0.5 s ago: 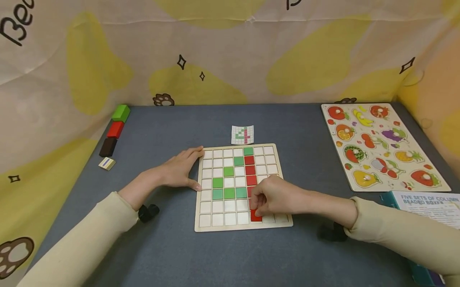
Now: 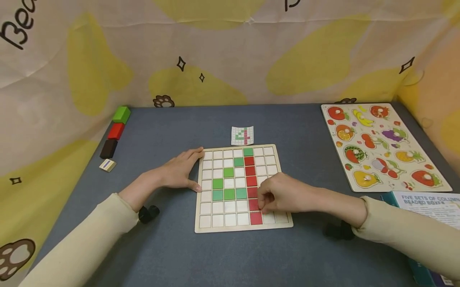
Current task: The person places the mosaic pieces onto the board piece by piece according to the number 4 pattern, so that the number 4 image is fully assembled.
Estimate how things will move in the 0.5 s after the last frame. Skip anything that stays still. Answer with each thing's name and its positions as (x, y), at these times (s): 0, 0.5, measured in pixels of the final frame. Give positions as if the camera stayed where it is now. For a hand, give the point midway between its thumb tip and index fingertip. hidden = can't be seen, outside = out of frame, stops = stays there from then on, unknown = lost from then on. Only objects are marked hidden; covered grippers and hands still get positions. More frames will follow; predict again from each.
right hand: (262, 212) (303, 204)

